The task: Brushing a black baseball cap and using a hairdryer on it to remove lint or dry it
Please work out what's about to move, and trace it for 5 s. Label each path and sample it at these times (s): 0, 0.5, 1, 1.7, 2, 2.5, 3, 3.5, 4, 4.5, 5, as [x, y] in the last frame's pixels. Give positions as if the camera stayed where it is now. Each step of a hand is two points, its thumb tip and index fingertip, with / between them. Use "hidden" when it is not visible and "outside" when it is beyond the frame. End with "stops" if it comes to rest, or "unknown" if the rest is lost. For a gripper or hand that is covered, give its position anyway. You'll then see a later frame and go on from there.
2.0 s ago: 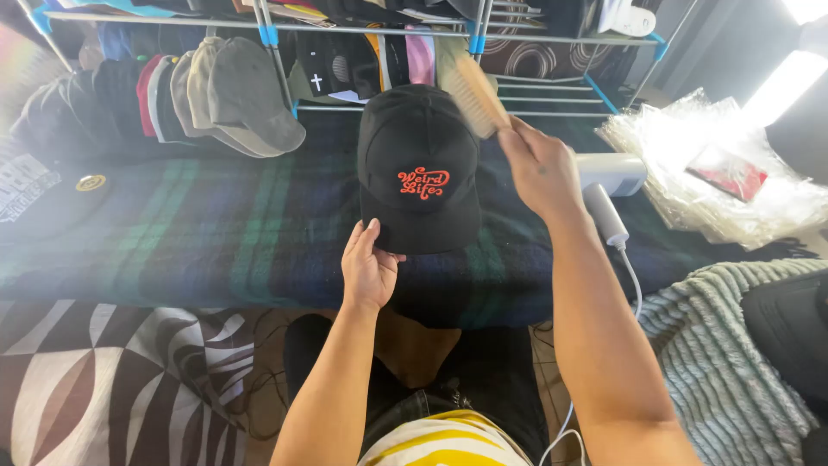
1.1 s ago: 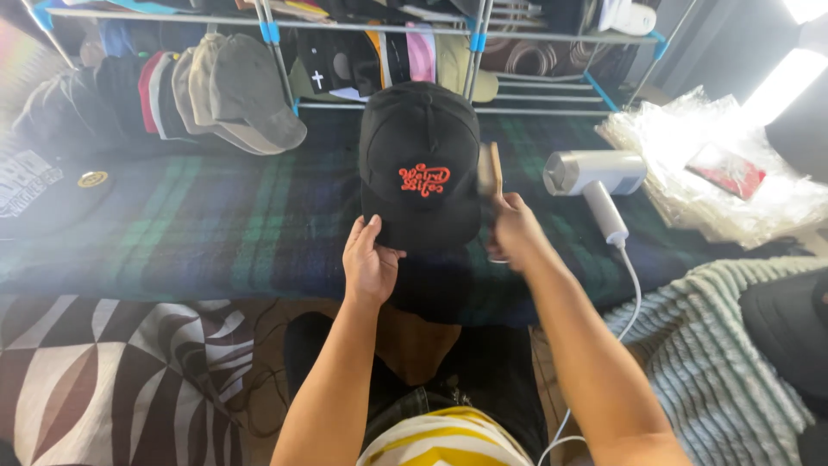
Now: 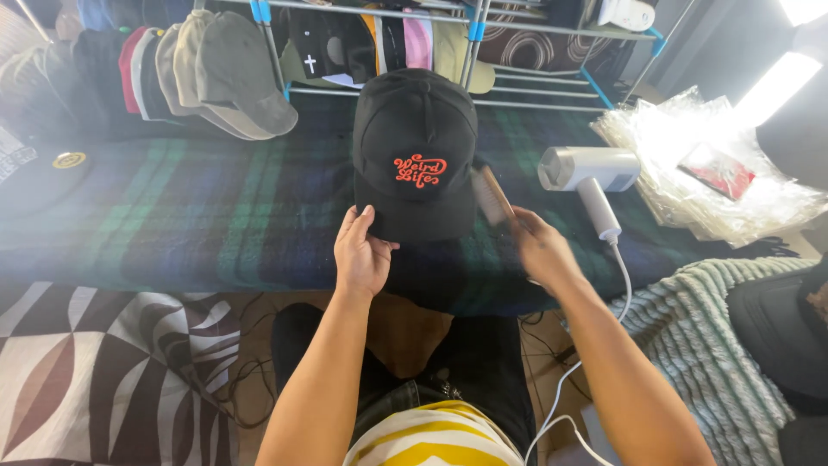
wooden bristle brush: [494, 202] [536, 174] [367, 186] [548, 185] [365, 208] [559, 165] [551, 96] [493, 156] [522, 120] [565, 123] [324, 140]
left hand: [368, 207]/[369, 210] [366, 209]/[368, 211] [306, 215]/[368, 210] [343, 201]/[356, 189] [366, 217]/[367, 237] [347, 204]/[363, 205] [377, 216]/[374, 213] [375, 213]/[373, 208] [375, 214]/[372, 207] [351, 224]/[334, 216] [344, 179]/[354, 173]
right hand: [514, 225]/[508, 209] [567, 194]/[560, 177] [396, 200]/[389, 181] [575, 195]/[570, 194] [406, 225]/[397, 210] [579, 200]/[584, 175] [559, 131]/[572, 113] [503, 167]/[504, 173] [524, 164]/[517, 161] [551, 168]/[565, 155] [411, 212]/[413, 209]

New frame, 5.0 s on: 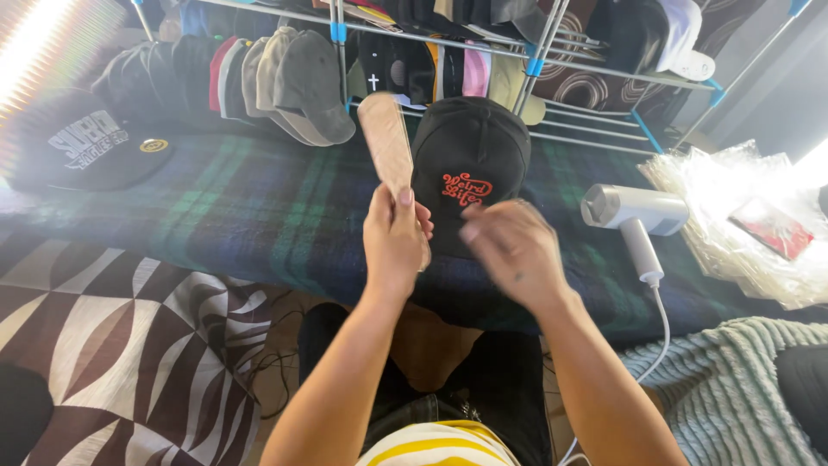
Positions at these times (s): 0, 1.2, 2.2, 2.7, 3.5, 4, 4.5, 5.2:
wooden bristle brush: [389, 155] [395, 132] [433, 86] [411, 143] [393, 162] [412, 122] [402, 165] [391, 166]
left hand: [402, 193]/[411, 189] [388, 180]/[380, 152] [420, 107]/[414, 105] [402, 167]/[398, 159] [383, 163]/[371, 166] [396, 129]/[399, 143] [391, 191]/[390, 183] [377, 184]/[374, 177]
right hand: [463, 231]/[464, 229] [513, 133]/[507, 122] [503, 129]/[502, 125] [503, 130]/[508, 126] [514, 130]/[518, 124] [508, 129]/[511, 122] stops

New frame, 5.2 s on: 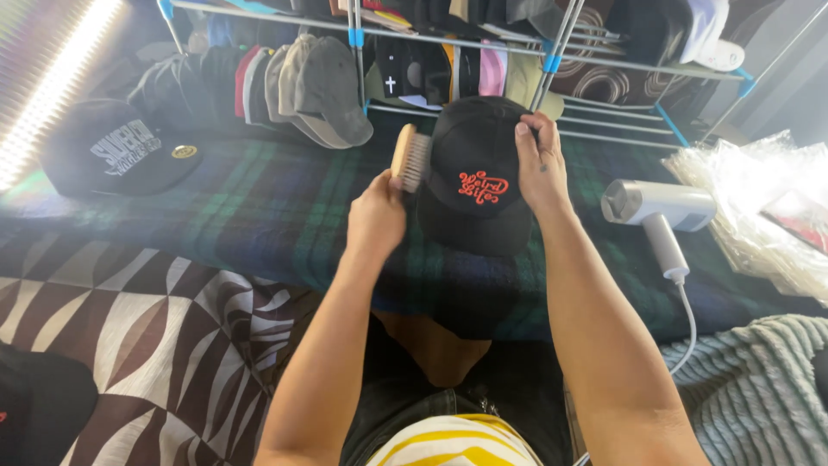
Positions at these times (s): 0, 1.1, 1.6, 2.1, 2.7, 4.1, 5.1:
wooden bristle brush: [408, 163] [356, 186] [477, 200] [434, 208] [463, 220] [549, 194] [535, 131]
left hand: [393, 181]/[391, 174] [359, 216]/[358, 219] [410, 226]/[401, 227] [387, 233]/[433, 223] [400, 230]/[440, 229] [443, 240]/[448, 240] [444, 239]/[444, 246]
right hand: [523, 123]/[524, 117] [506, 136]/[514, 129] [510, 242]/[507, 204] [461, 224]/[457, 210] [494, 246]/[491, 227] [572, 221]/[579, 193] [561, 168]/[562, 144]

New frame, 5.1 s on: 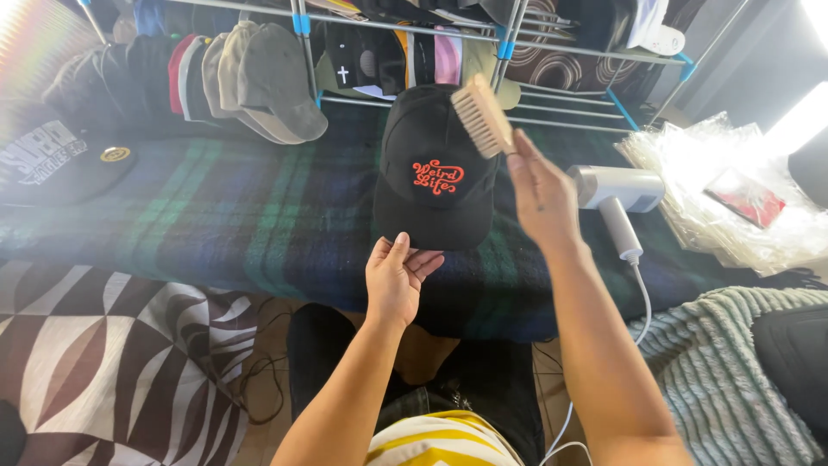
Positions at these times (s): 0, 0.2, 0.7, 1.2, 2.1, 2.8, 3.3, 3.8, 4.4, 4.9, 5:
wooden bristle brush: [486, 120] [505, 187] [542, 155] [495, 88] [494, 95] [514, 176] [489, 111] [363, 214] [361, 121] [450, 98] [518, 140]
right hand: [513, 158]/[514, 134] [515, 200]/[498, 211] [546, 185]/[544, 176] [519, 124]/[519, 109] [517, 126]/[516, 108] [523, 193]/[522, 182] [514, 155]/[513, 130] [405, 235]/[398, 215] [426, 134]/[403, 112] [496, 124]/[491, 108] [545, 137]/[537, 133]

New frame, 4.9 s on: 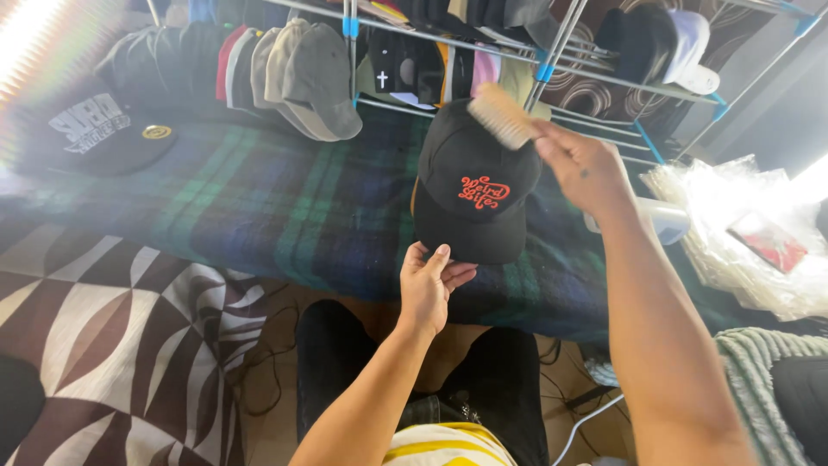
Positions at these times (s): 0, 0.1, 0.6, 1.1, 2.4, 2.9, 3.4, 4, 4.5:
black baseball cap with red lettering: [477, 181] [478, 182] [476, 184] [478, 181] [537, 135] [525, 118] [500, 126] [479, 157] [483, 150]
wooden bristle brush: [507, 119] [560, 166] [551, 178] [562, 119] [584, 227] stops
right hand: [540, 148]/[535, 131] [583, 164]/[574, 159] [556, 189]/[554, 186] [576, 165]/[584, 143] [646, 112]/[649, 69] [591, 111]/[591, 108] [557, 113]/[551, 113] [536, 172]/[521, 171] [509, 199]/[507, 191]

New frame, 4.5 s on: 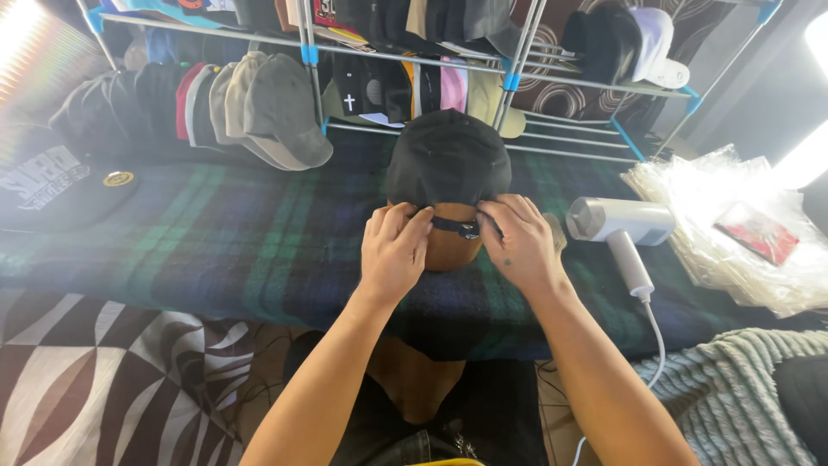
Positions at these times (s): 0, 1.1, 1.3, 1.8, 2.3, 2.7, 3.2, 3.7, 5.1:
wooden bristle brush: [556, 234] [556, 234] [556, 234] [552, 241] [509, 145] [388, 144] [380, 195] [375, 198] [342, 198]
left hand: [426, 225]/[430, 211] [428, 229]/[416, 212] [425, 231]/[415, 216] [437, 241]/[434, 216] [426, 254]/[434, 223] [422, 256]/[426, 225] [428, 270]/[429, 237] [430, 274]/[431, 251] [437, 270]/[434, 238]
right hand: [481, 216]/[478, 208] [475, 231]/[478, 218] [476, 227]/[478, 220] [538, 258]/[566, 250] [536, 197]/[554, 167] [442, 198]/[421, 172] [449, 242]/[413, 210] [445, 221]/[451, 216] [411, 205]/[403, 197]

